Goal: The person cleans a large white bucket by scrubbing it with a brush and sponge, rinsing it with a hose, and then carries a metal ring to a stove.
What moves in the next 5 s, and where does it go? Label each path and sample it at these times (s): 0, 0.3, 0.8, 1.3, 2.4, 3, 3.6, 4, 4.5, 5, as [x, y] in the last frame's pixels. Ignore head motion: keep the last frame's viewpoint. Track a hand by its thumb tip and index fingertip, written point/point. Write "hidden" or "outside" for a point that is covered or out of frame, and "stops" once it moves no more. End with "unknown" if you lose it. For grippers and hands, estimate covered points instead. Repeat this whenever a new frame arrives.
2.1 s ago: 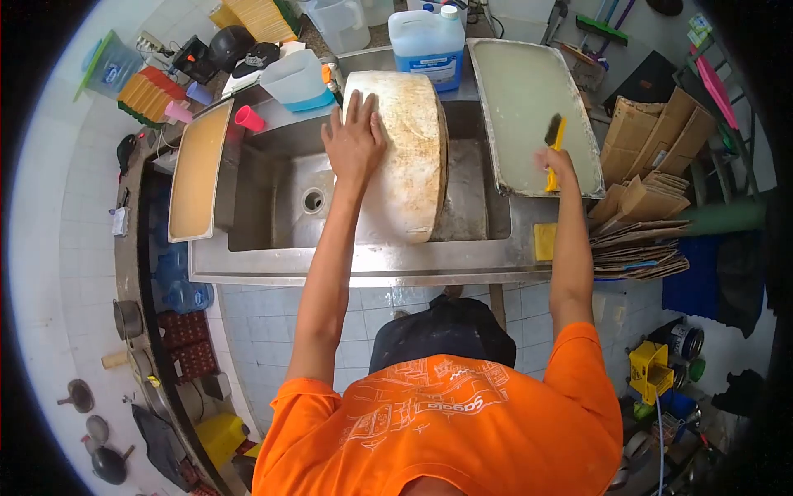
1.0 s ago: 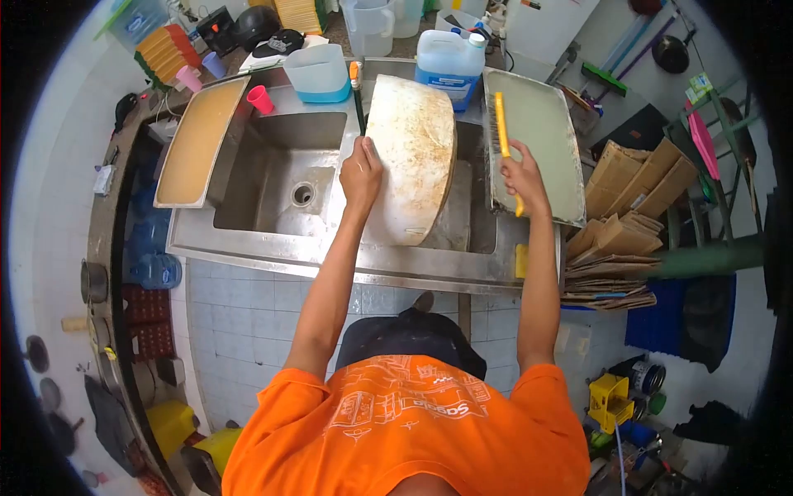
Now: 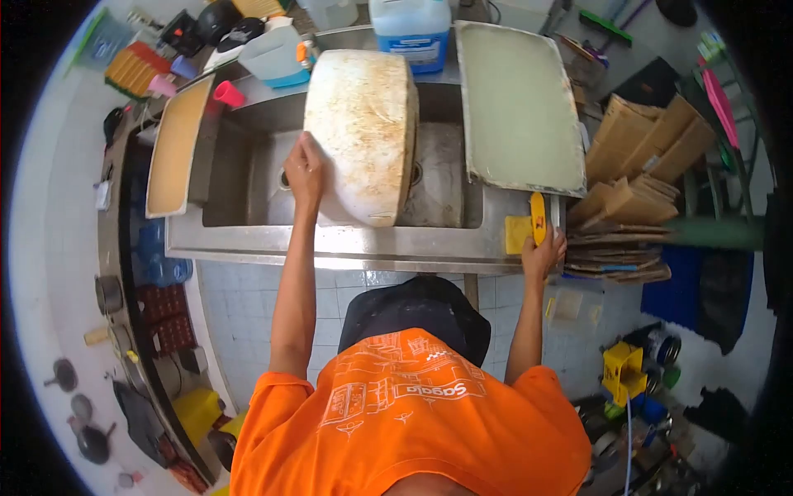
large stained white bucket: [361, 136] [362, 134] [358, 130] [349, 134] [324, 143] [322, 133] [335, 138] [345, 138] stops
yellow sponge: [517, 234] [504, 226] [505, 133] [356, 102] [317, 68] [340, 137] [386, 92] [415, 122] [396, 90] [370, 86]
right hand: [530, 239]/[546, 222] [504, 235]/[505, 218] [506, 134]/[508, 124] [344, 116]/[345, 99] [316, 85]/[314, 74] [333, 141]/[332, 114] [372, 107]/[391, 84] [394, 124]/[411, 110] [388, 107]/[399, 87] [365, 108]/[369, 86]

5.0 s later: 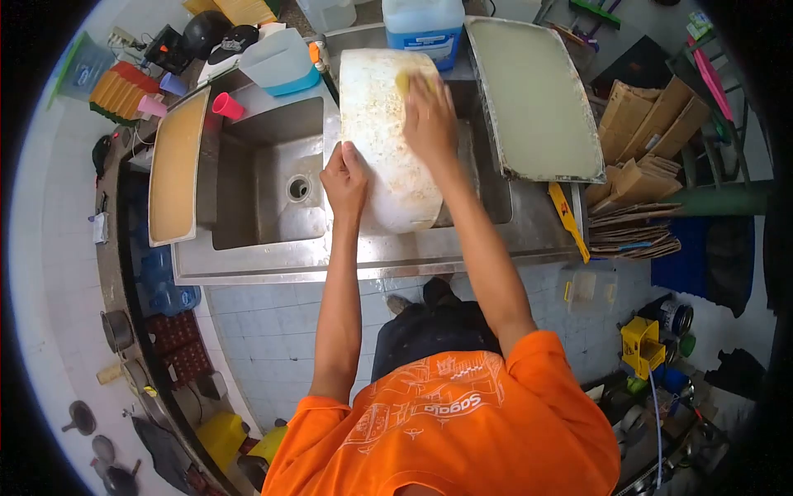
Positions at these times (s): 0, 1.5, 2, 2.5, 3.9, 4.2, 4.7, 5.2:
large stained white bucket: [392, 139] hidden hidden [402, 155] [415, 147] [417, 147] [408, 140] [407, 129]
yellow scrub brush: [567, 219] [567, 219] [567, 219] [567, 219] [575, 218] [500, 204] [465, 164] [465, 177]
yellow sponge: [409, 84] hidden hidden [533, 233] stops

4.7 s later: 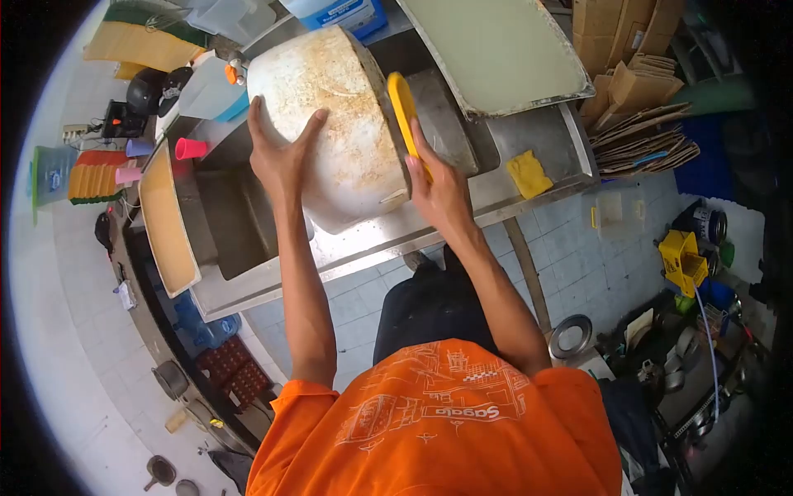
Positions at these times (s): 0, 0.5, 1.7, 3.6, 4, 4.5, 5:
large stained white bucket: [330, 128] [325, 116] [318, 115] [315, 138] [316, 141] [304, 146] [295, 161]
yellow scrub brush: [408, 126] [408, 140] [380, 100] [334, 120] [361, 85] [329, 108] [353, 83]
left hand: [328, 114]/[259, 102] [324, 110]/[260, 97] [292, 109]/[260, 93] [236, 137]/[251, 105] [241, 143]/[250, 112] [234, 146]/[240, 114] [238, 146]/[233, 123]
right hand: [411, 162]/[420, 122] [412, 177]/[421, 134] [388, 147]/[390, 105] [355, 149]/[342, 105] [364, 147]/[352, 101] [346, 158]/[329, 112] [359, 111]/[370, 71]

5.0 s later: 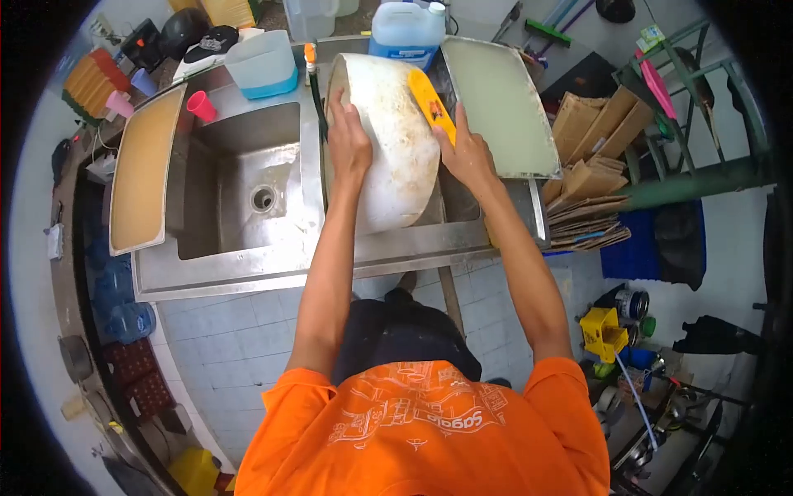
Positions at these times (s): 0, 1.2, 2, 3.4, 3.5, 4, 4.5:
large stained white bucket: [384, 143] [350, 129] [352, 120] [363, 122] [366, 118] [369, 129] [373, 132]
yellow scrub brush: [435, 112] [402, 89] [421, 71] [427, 88] [386, 151] [418, 107] [440, 121]
left hand: [350, 104]/[341, 86] [352, 108]/[342, 99] [344, 109]/[348, 102] [335, 104]/[344, 92] [334, 106]/[347, 95] [331, 109]/[351, 95] [346, 108]/[346, 92]
right hand: [436, 131]/[450, 109] [392, 87]/[407, 78] [407, 80]/[423, 75] [405, 111]/[419, 99] [399, 123]/[410, 112] [383, 144]/[398, 126] [415, 136]/[431, 124]

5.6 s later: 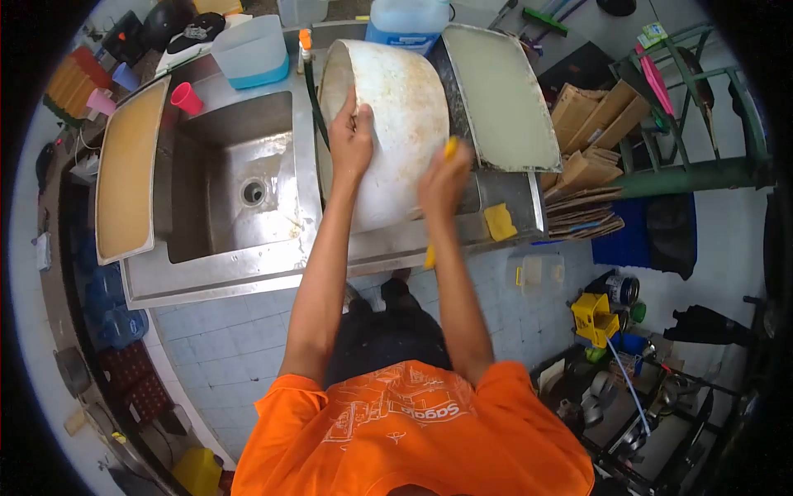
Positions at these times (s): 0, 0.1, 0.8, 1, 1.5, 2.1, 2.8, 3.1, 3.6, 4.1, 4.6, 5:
large stained white bucket: [387, 133] [386, 132] [380, 130] [380, 125] [379, 125] [393, 92] [401, 85] [403, 94] [408, 115] [419, 113] [407, 117] [377, 126]
yellow scrub brush: [442, 192] [427, 209] [432, 188] [384, 205] [457, 101] [441, 54] [461, 60] [537, 178] [525, 210] stops
left hand: [367, 105]/[353, 86] [367, 105]/[353, 83] [366, 104]/[359, 88] [365, 101]/[364, 89] [368, 103]/[360, 86] [369, 99]/[357, 84] [362, 102]/[351, 91] [364, 101]/[357, 98] [370, 125]/[371, 158] [376, 93]/[381, 120] [376, 89]/[377, 94] [361, 133]/[363, 143]
right hand: [438, 146]/[452, 141] [436, 155]/[449, 151] [426, 148]/[443, 145] [400, 165]/[417, 157] [433, 92]/[451, 82] [419, 53]/[424, 47] [445, 48]/[448, 53] [532, 158]/[527, 161] [511, 194]/[516, 184] [508, 190]/[501, 188] [451, 148]/[432, 147] [455, 105]/[434, 108]

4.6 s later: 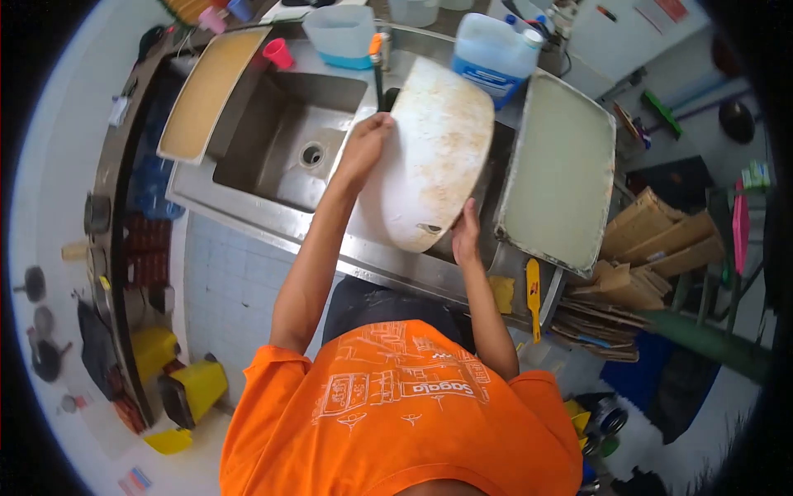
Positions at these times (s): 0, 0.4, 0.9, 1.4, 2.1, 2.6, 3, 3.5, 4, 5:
large stained white bucket: [428, 155] [394, 153] [391, 156] [386, 152] [430, 159] [412, 149] [386, 141] [387, 143] [368, 143] [362, 137]
left hand: [389, 120]/[397, 123] [362, 156]/[368, 165] [369, 206]/[372, 203] [375, 151]/[398, 165] [421, 180]/[427, 162] [389, 236]/[398, 218] [359, 92]/[395, 98] [333, 124]/[357, 135] [292, 138]/[309, 172] [170, 170]/[189, 198]
right hand: [468, 202]/[456, 192] [479, 161]/[466, 155] [488, 173]/[487, 168] [481, 151]/[483, 152] [502, 174]/[495, 169] [489, 147]/[485, 145] [485, 150]/[477, 144] [493, 164]/[473, 154] [502, 192]/[479, 167] [471, 196]/[451, 180]

